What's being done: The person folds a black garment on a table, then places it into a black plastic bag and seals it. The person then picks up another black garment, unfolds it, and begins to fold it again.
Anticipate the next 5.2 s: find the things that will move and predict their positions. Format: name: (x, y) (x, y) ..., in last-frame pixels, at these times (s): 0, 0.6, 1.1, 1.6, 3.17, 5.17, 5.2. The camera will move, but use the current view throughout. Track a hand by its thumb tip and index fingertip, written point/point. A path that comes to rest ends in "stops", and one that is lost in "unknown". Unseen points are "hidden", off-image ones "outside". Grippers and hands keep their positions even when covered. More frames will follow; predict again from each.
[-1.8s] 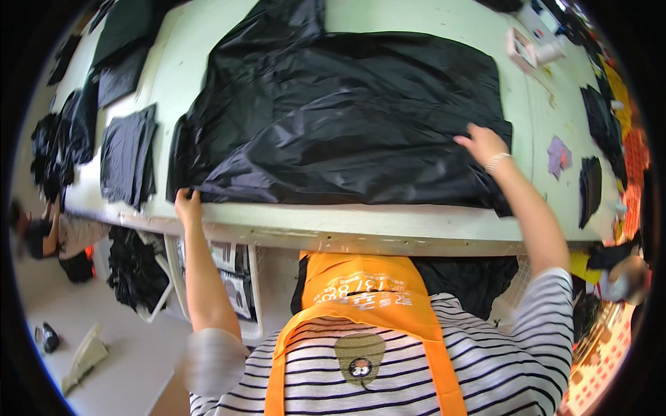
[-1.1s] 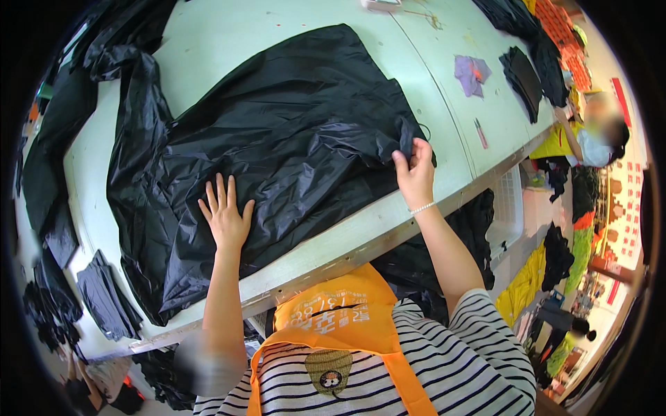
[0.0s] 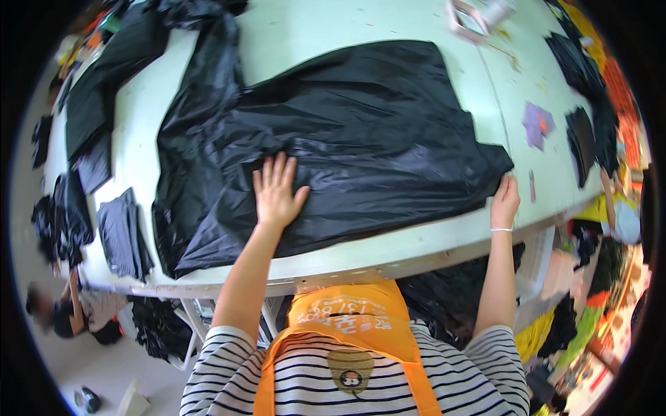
black rain jacket: (317, 154) (269, 157) (280, 150) (310, 194) (226, 214) (310, 192) (308, 191)
left hand: (304, 189)/(291, 158) (208, 133)/(195, 121) (172, 104)/(165, 117) (197, 274)/(181, 259) (214, 263)/(209, 253) (266, 219)/(242, 181) (272, 220)/(245, 180)
right hand: (504, 178)/(502, 179) (384, 77)/(375, 66) (397, 52)/(393, 49) (453, 198)/(447, 189) (136, 153)/(137, 149) (446, 129)/(449, 127) (442, 128)/(445, 126)

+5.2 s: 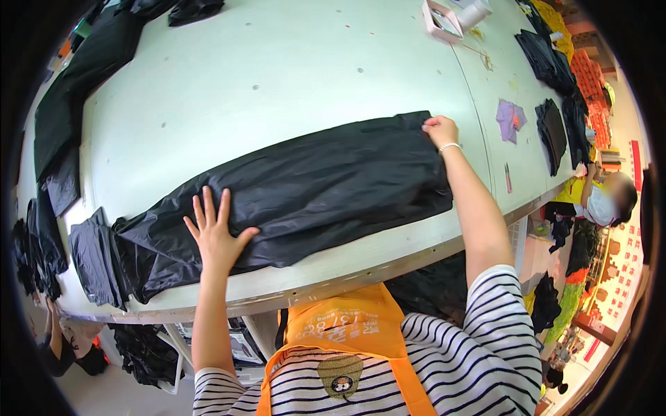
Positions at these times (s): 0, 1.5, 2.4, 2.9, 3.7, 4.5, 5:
black rain jacket: (291, 198) (304, 191) (230, 217) (217, 230) (208, 225) (191, 233) (216, 245)
left hand: (256, 231)/(226, 190) (373, 192)/(362, 154) (235, 182)/(257, 186) (218, 202)/(230, 204) (230, 235)/(198, 200) (242, 262)/(224, 209) (270, 259)/(249, 211)
right hand: (422, 127)/(425, 125) (439, 164)/(431, 169) (250, 230)/(254, 194) (274, 205)/(283, 174) (269, 254)/(259, 224) (135, 145)/(141, 148) (82, 172)/(88, 167)

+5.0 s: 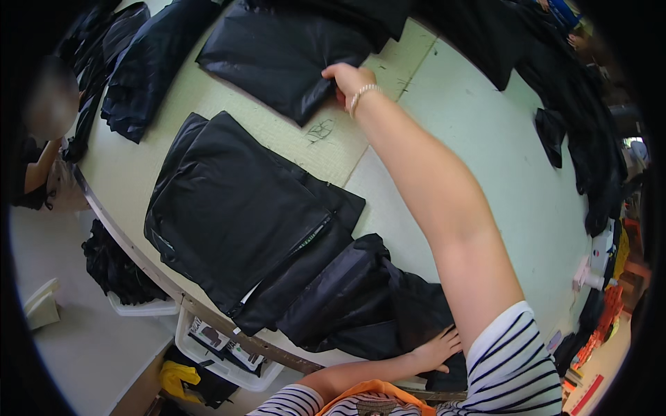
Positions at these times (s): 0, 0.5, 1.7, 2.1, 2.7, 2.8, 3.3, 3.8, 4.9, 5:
black rain jacket: (385, 312) (407, 314) (414, 322) (430, 343) (473, 348) (472, 346) (464, 370) (464, 373) (460, 364) (460, 362)
folded black rain pants: (279, 62) (507, 271) (484, 359) (484, 360) hidden hidden hidden hidden hidden hidden
left hand: (450, 370)/(468, 336) (445, 367)/(470, 334) (322, 320)/(279, 318) (355, 354)/(354, 337) (451, 374)/(458, 372) (452, 372)/(459, 368) (432, 391)/(421, 374) (433, 377)/(412, 357) (435, 382)/(417, 361) (431, 372)/(419, 356)
right hand: (324, 73)/(333, 79) (523, 312)/(510, 295) (460, 355)/(476, 338) (460, 353)/(476, 337) (516, 329)/(520, 303) (509, 336)/(513, 308) (468, 389)/(488, 377) (478, 395)/(477, 395) (470, 376)/(506, 359) (469, 373)/(498, 368)

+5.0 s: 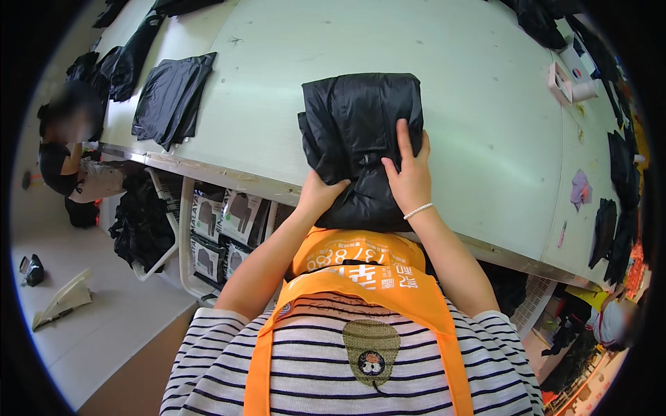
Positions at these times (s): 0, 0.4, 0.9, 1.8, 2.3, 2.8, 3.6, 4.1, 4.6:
black rain jacket: (362, 146) (322, 98) (309, 103) (438, 187) (409, 205) (328, 172) (359, 192) (334, 190) (347, 215)
black plastic zip bag: (172, 100) (172, 100) (174, 103) (326, 116) (329, 114) (339, 90) (365, 103) (373, 110) (368, 113)
left hand: (346, 182)/(325, 166) (342, 165)/(336, 146) (196, 115)/(186, 104) (319, 154)/(321, 144) (325, 146)/(323, 140) (301, 118)/(304, 121) (316, 162)/(328, 147) (328, 148)/(331, 133) (330, 148)/(325, 140)
right hand: (385, 160)/(403, 121) (294, 145)/(317, 113) (320, 141)/(317, 111) (419, 212)/(429, 203) (390, 242)/(414, 217) (341, 208)/(351, 178) (367, 208)/(373, 193) (350, 247)/(359, 219) (358, 275)/(366, 242)

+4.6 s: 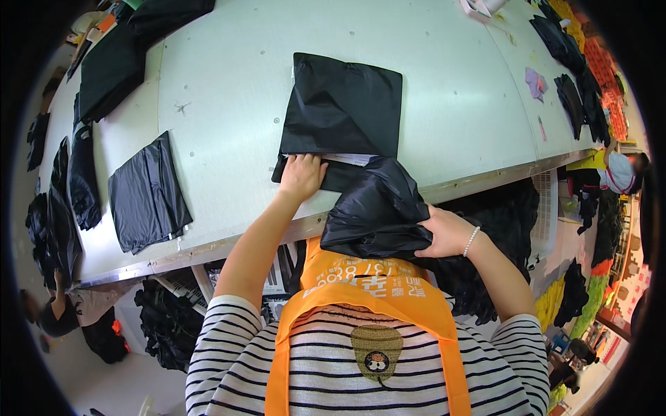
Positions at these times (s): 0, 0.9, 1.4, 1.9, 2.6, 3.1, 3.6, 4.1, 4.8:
black rain jacket: (380, 213) (383, 216) (344, 175) (351, 146) (367, 162) (365, 189) (373, 157) (379, 170) hidden
black plastic zip bag: (340, 118) (340, 119) (335, 103) (311, 81) (283, 109) (284, 143) (377, 57) (398, 75) (407, 95)
left hand: (325, 166)/(316, 160) (327, 169)/(323, 156) (290, 168)/(294, 142) (283, 149)/(276, 135) (343, 192)/(331, 177) (354, 114)/(347, 115) (330, 148)/(322, 120) (325, 176)/(344, 149) (335, 158)/(344, 115)
right hand: (418, 255)/(408, 225) (422, 260)/(413, 236) (377, 211)/(374, 188) (377, 182)/(390, 170) (359, 174)/(372, 163) (359, 197)/(360, 185) (372, 148)/(391, 157) (394, 138)/(400, 137) (408, 114)/(425, 92)

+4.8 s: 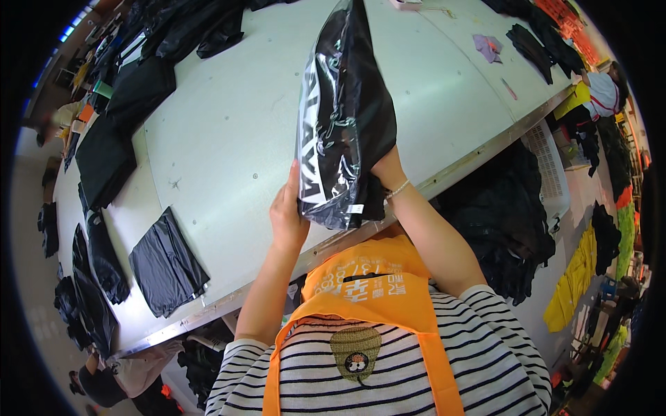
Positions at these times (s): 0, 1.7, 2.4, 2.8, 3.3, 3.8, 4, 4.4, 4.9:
black plastic zip bag: (343, 120) (324, 129) (338, 126) (338, 132) (338, 126) (338, 130) (364, 140) (365, 138) (382, 140)
left hand: (304, 196)/(293, 160) (329, 142)/(344, 97) (351, 149)/(387, 125) (368, 163)/(383, 151) (368, 155)/(384, 138) (375, 142)/(380, 119) (388, 147)/(393, 125) (386, 153)/(392, 139) (397, 173)/(403, 152)
right hand: (352, 136)/(360, 110) (361, 165)/(358, 176) (371, 163)/(376, 158) (404, 161)/(406, 154) (368, 194)/(367, 191) (369, 187)/(368, 190) (395, 179)/(394, 181) (394, 194)/(393, 192) (399, 190)/(400, 191)

